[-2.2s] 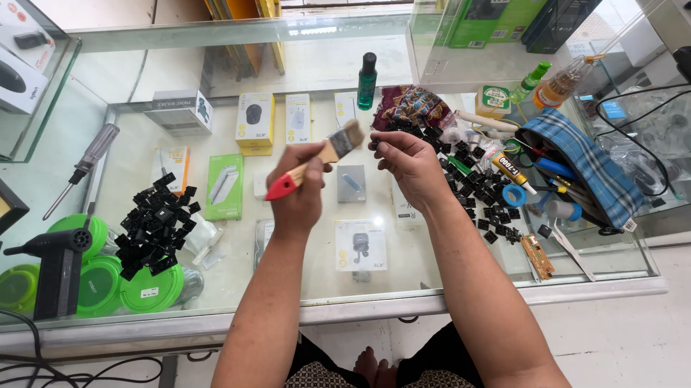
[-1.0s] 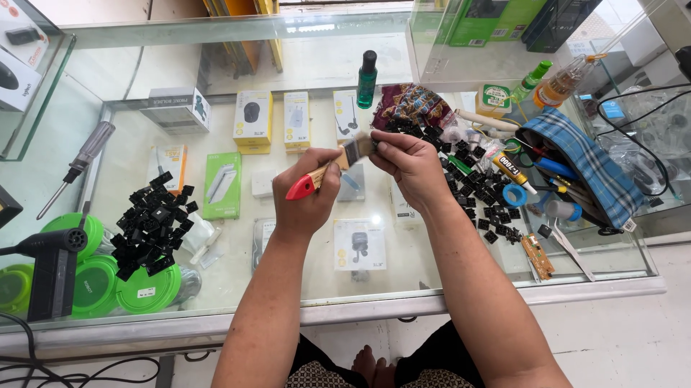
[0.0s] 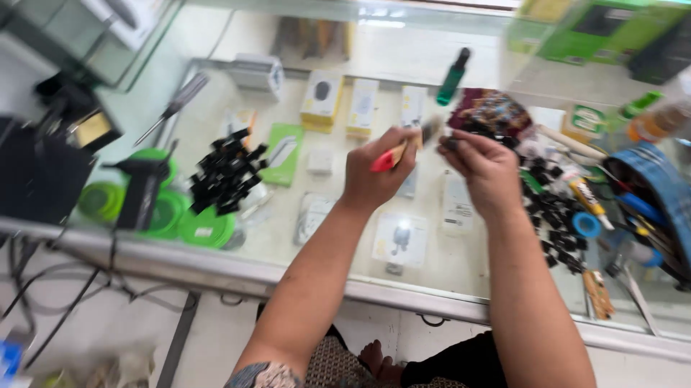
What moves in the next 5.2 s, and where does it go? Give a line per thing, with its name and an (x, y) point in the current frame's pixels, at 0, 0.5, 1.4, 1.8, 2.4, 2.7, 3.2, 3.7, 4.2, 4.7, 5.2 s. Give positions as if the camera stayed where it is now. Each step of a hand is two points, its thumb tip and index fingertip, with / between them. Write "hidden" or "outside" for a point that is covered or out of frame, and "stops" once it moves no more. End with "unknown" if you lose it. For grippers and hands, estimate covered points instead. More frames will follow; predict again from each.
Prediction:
wooden paintbrush with red-tipped handle: (405, 149) (406, 143) (385, 130) (394, 135) (394, 134) (384, 144) (412, 171) (404, 177) (406, 168) (397, 174) (413, 166)
black keycap: hidden hidden hidden hidden (537, 174) (493, 136) (459, 148) (456, 150) (458, 148) (448, 158) (445, 163)
left hand: (414, 144)/(417, 136) (408, 167)/(417, 136) (394, 138)/(394, 116) (404, 138)/(406, 131) (397, 138)/(390, 106) (394, 141)/(395, 136) (424, 168)/(437, 158) (417, 170)/(428, 166) (418, 162)/(431, 158) (408, 168)/(421, 165) (417, 159)/(427, 156)
right hand: (458, 144)/(454, 132) (323, 221)/(315, 201) (424, 237)/(418, 220) (538, 212)/(538, 202) (526, 175)/(530, 164) (508, 136)/(505, 124) (462, 149)/(455, 139) (462, 152)/(450, 141) (464, 150)/(451, 135) (456, 156)/(442, 149) (453, 149)/(439, 152)

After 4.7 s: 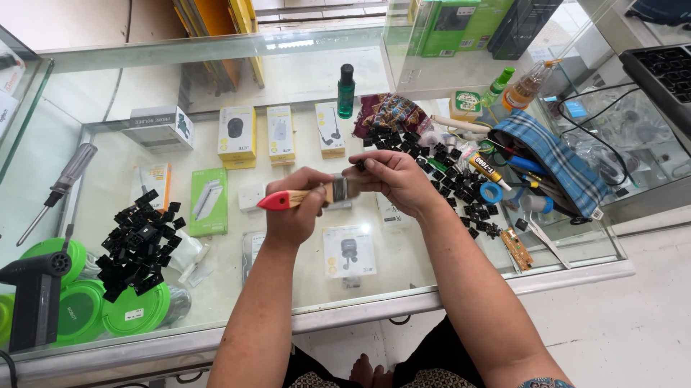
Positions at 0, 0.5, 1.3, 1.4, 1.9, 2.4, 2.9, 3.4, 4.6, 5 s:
wooden paintbrush with red-tipped handle: (313, 195) (327, 183) (322, 181) (328, 182) (330, 187) (326, 182) (327, 190) (325, 195) (320, 181) (323, 182)
left hand: (322, 187)/(333, 181) (328, 176)/(338, 171) (328, 173)/(335, 164) (336, 175)/(343, 164) (337, 179)/(345, 171) (330, 175)/(338, 166) (337, 183)/(344, 174) (336, 187)/(341, 186) (324, 173)/(332, 165) (328, 174)/(335, 167)
right hand: (366, 162)/(352, 159) (363, 156)/(352, 161) (370, 153)/(375, 137) (369, 155)/(375, 138) (368, 155)/(367, 140) (360, 157)/(355, 151) (366, 155)/(362, 151) (361, 156)/(355, 155) (358, 158)/(358, 156) (366, 152)/(362, 156)

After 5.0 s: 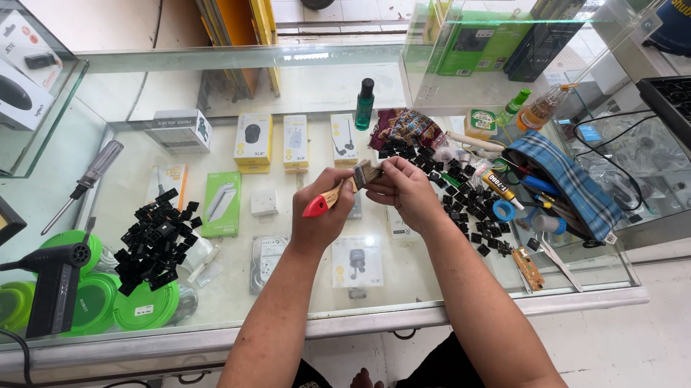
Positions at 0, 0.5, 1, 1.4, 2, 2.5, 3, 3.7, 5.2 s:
left hand: (346, 183)/(353, 176) (350, 182)/(358, 169) (355, 189)/(368, 180) (343, 175)/(354, 163) (346, 180)/(357, 170) (347, 181)/(356, 171) (349, 181)/(359, 173) (348, 181)/(357, 172) (341, 183)/(351, 171)

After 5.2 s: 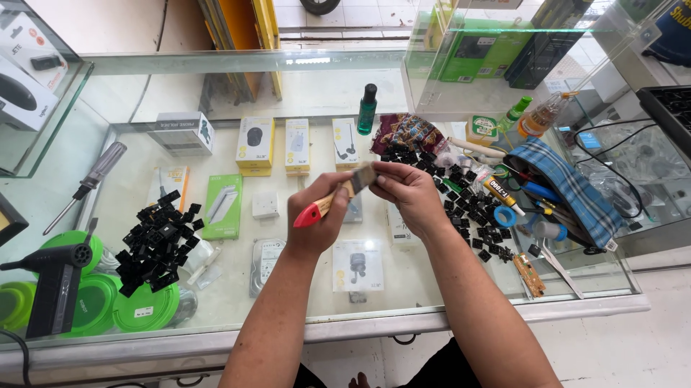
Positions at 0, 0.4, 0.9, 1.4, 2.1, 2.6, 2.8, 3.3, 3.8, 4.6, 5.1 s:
wooden paintbrush with red-tipped handle: (336, 195) (351, 208) (350, 200) (349, 200) (344, 199) (342, 199) (344, 200) (339, 197) (338, 199) (340, 187) (342, 193)
left hand: (343, 187)/(354, 176) (359, 203)/(367, 200) (356, 197)/(367, 192) (354, 195)/(364, 190) (351, 192)/(364, 183) (350, 193)/(361, 188) (350, 194)/(362, 191) (347, 189)/(358, 185) (347, 190)/(358, 186) (343, 182)/(351, 170) (352, 184)/(359, 171)

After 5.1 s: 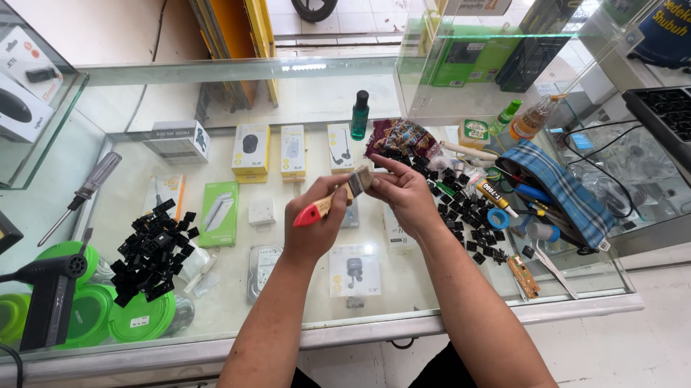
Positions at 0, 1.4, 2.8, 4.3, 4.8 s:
wooden paintbrush with red-tipped handle: (335, 197) (332, 201) (296, 159) (308, 174) (307, 176)
left hand: (344, 188)/(351, 175) (341, 190)/(351, 183) (309, 176)/(307, 170) (317, 177)/(313, 159) (311, 176)/(312, 159)
right hand: (371, 181)/(372, 155) (371, 180)/(369, 161) (247, 207)/(234, 188) (448, 235)/(447, 213) (466, 211)/(462, 199)

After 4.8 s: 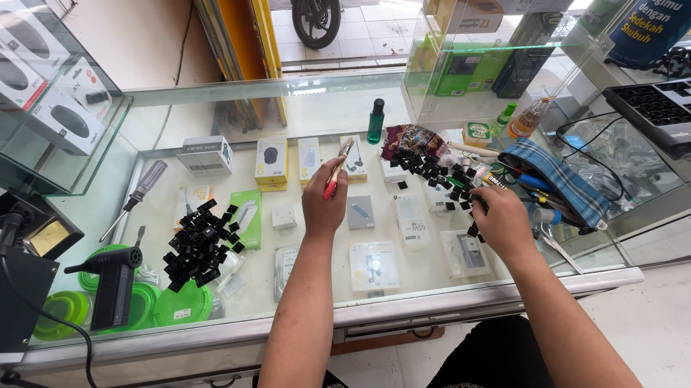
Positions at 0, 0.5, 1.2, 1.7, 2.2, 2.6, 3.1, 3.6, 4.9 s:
wooden paintbrush with red-tipped handle: (337, 170) (336, 166) (372, 181) (374, 178) (379, 174) (373, 179) (363, 178) (361, 179) (356, 174)
black keycap: (475, 197) (403, 162) (397, 159) (396, 159) (397, 157) (397, 159) (393, 161) stops
left hand: (341, 170)/(341, 155) (339, 167)/(341, 157) (377, 184)/(383, 171) (378, 182)/(381, 165) (386, 180)/(392, 156) (377, 185)/(386, 164) (364, 181)/(369, 159) (362, 180)/(368, 159) (356, 175)/(359, 154)
right hand: (476, 201)/(472, 190) (407, 165)/(404, 160) (402, 158)/(394, 147) (399, 159)/(394, 150) (400, 157)/(397, 149) (399, 158)/(393, 145) (397, 162)/(397, 150) stops

